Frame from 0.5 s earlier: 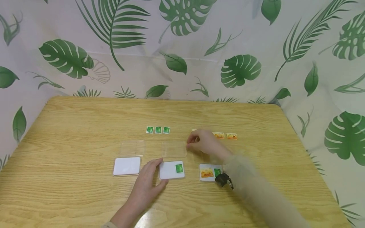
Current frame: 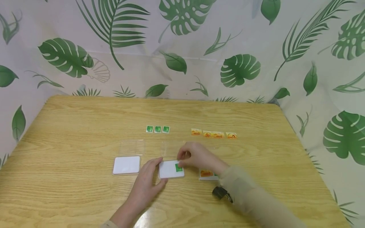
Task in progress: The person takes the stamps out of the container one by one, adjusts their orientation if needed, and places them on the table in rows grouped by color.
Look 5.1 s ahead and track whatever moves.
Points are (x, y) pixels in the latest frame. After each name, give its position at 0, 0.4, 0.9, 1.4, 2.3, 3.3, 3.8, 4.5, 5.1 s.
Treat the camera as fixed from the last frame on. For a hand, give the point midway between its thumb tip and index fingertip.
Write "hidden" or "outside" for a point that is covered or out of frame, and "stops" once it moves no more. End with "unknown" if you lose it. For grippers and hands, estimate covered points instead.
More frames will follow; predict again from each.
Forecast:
green stamp with white border: (179, 168) (179, 168) (179, 167) (179, 166) (176, 161) (175, 132) stops
right hand: (184, 159) (183, 162) (183, 162) (183, 162) (181, 158) (179, 131) stops

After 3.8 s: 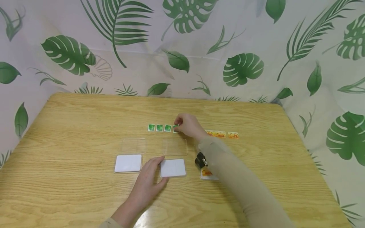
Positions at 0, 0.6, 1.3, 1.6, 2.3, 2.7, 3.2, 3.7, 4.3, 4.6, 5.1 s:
right hand: (181, 126) (180, 126) (181, 127) (181, 127) (180, 126) (183, 126) (193, 134) (205, 148) (212, 160) (214, 163) (213, 165)

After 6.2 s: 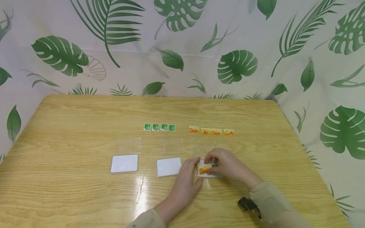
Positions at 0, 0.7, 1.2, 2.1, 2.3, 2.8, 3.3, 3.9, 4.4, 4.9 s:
yellow and orange stamp: (205, 169) (222, 150) (237, 135) (241, 132) stops
right hand: (210, 164) (225, 147) (239, 134) (242, 131) (242, 131) (242, 130) (238, 131) (219, 161) (218, 163) (218, 164)

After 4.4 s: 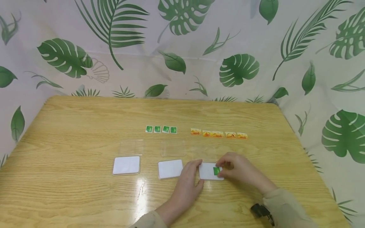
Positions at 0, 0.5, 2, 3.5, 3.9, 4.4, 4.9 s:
green stamp with white border: (217, 171) (217, 171) (201, 143) (181, 130) stops
right hand: (220, 166) (219, 166) (204, 140) (186, 128) stops

